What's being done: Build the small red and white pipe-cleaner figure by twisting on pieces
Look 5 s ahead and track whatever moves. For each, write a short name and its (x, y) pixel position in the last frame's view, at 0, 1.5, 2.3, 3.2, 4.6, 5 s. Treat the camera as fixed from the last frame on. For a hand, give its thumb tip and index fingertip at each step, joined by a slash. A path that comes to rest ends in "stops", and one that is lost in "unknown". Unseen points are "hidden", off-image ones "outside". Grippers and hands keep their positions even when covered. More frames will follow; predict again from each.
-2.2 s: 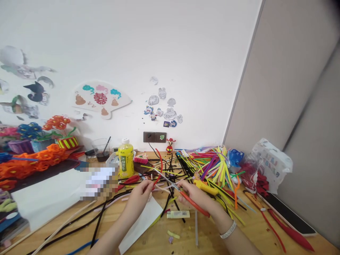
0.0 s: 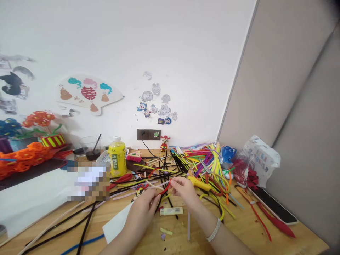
short red pipe-cleaner piece: (165, 189) (163, 189) (160, 194) (162, 199) (163, 197) (163, 193)
left hand: (160, 196)/(164, 195) (158, 191)/(159, 198) (154, 192)/(156, 197) (154, 200)/(158, 203) (159, 199)/(162, 201) (156, 200)/(162, 200)
right hand: (170, 180)/(171, 185) (168, 182)/(169, 187) (166, 194)/(165, 198) (166, 197)/(167, 202) (165, 193)/(168, 204) (167, 194)/(171, 203)

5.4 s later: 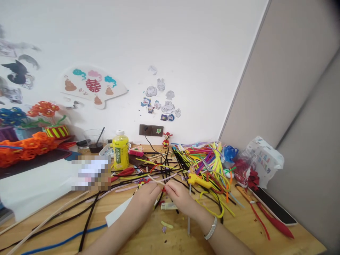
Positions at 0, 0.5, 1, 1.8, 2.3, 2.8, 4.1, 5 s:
short red pipe-cleaner piece: (164, 189) (163, 187) (164, 195) (164, 196) (164, 188) (165, 188) (164, 186) (154, 184)
left hand: (158, 193)/(162, 196) (156, 192)/(160, 193) (160, 197)/(164, 199) (160, 198)/(162, 201) (158, 194)/(163, 190) (159, 196)/(163, 192) (161, 195)/(164, 194) (141, 180)/(140, 185)
right hand: (166, 186)/(166, 196) (166, 186)/(164, 193) (167, 194)/(166, 198) (165, 194)/(165, 200) (166, 188)/(167, 194) stops

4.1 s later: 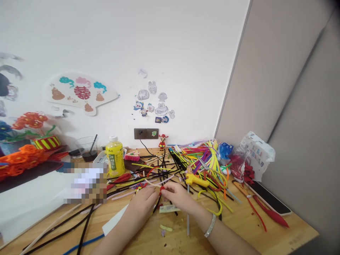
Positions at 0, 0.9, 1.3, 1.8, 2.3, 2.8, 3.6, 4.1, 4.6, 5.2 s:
short red pipe-cleaner piece: (161, 190) (151, 188) (147, 188) (153, 184) (153, 190) (153, 190) (151, 187) (151, 185) (152, 183) (147, 181)
small red and white pipe-cleaner figure: (138, 189) (137, 187) (150, 193) (161, 184) (160, 181) (158, 184) (157, 183) (159, 182) (159, 181) (156, 186)
left hand: (158, 199)/(162, 197) (138, 186)/(137, 191) (150, 190)/(148, 196) (156, 186)/(156, 192) (157, 193)/(155, 193) (156, 193)/(155, 193) (156, 191)/(157, 190) (156, 186)/(151, 197) (156, 185)/(158, 187) (151, 181)/(151, 186)
right hand: (160, 192)/(161, 195) (162, 191)/(165, 198) (154, 198)/(150, 191) (160, 189)/(160, 184) (164, 187)/(167, 179) (163, 190)/(165, 183) (161, 189)/(165, 185) (163, 188)/(166, 184) (163, 189)/(164, 184) (157, 195)/(161, 189)

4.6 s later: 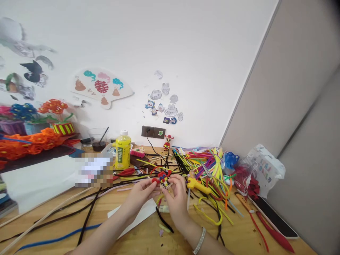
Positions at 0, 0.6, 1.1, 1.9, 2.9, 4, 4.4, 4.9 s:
short red pipe-cleaner piece: (156, 181) (151, 177) (144, 178) (141, 169) (153, 175) (154, 176) (153, 176) (147, 169)
small red and white pipe-cleaner figure: (164, 179) (160, 183) (149, 198) stops
yellow hot glue gun: (198, 186) (198, 186) (198, 186) (201, 165) (183, 177) (182, 177) (182, 178) (196, 175)
left hand: (160, 182)/(161, 186) (155, 178)/(154, 183) (151, 178)/(148, 180) (145, 171)/(144, 169) (155, 177)/(153, 176) (154, 177)/(153, 179) (154, 176)/(153, 177) (147, 170)/(146, 170)
right hand: (165, 188)/(167, 183) (159, 193)/(164, 187) (153, 205)/(154, 195) (198, 167)/(198, 163) (184, 176)/(182, 186) (183, 176)/(183, 185) (182, 177)/(182, 184) (198, 175)/(198, 175)

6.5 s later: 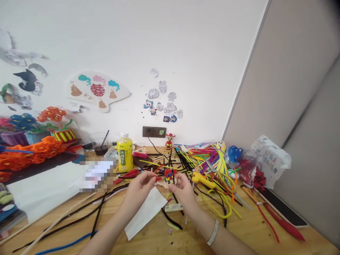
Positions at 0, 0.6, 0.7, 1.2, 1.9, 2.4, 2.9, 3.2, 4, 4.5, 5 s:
left hand: (158, 177)/(158, 179) (159, 180)/(159, 181) (159, 179)/(159, 182) (159, 180)/(160, 182) (159, 180)/(160, 181) (162, 182)/(161, 184) (163, 182)/(160, 188) (163, 181)/(159, 187) (160, 177)/(159, 183) (162, 179)/(158, 189) (157, 174)/(160, 183)
right hand: (169, 184)/(175, 180) (168, 188)/(174, 182) (168, 188)/(174, 183) (167, 189)/(174, 183) (167, 189)/(174, 183) (167, 190)/(173, 183) (167, 190)/(173, 183) (167, 190)/(173, 183) (167, 189)/(174, 183) (166, 190)/(173, 185) (169, 185)/(176, 181)

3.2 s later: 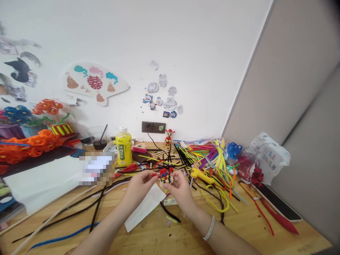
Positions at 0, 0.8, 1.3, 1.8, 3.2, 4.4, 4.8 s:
short red pipe-cleaner piece: (159, 176) (158, 175) (160, 175) (160, 171) (160, 163) (157, 187) (157, 187)
small red and white pipe-cleaner figure: (166, 176) (167, 175) (167, 176) (170, 172) (153, 163) (161, 177) (161, 178)
white lighter: (171, 201) (171, 201) (171, 201) (171, 201) (170, 201) (176, 176) (175, 176)
left hand: (162, 176)/(158, 182) (159, 172)/(158, 178) (161, 174)/(157, 183) (156, 169)/(159, 178) (152, 170)/(151, 170) (159, 172)/(161, 171) (158, 173)/(159, 169)
right hand: (165, 185)/(172, 179) (166, 184)/(173, 178) (165, 185)/(172, 180) (168, 180)/(175, 176) (171, 206)/(169, 201) (177, 175)/(182, 185) (176, 177)/(180, 186)

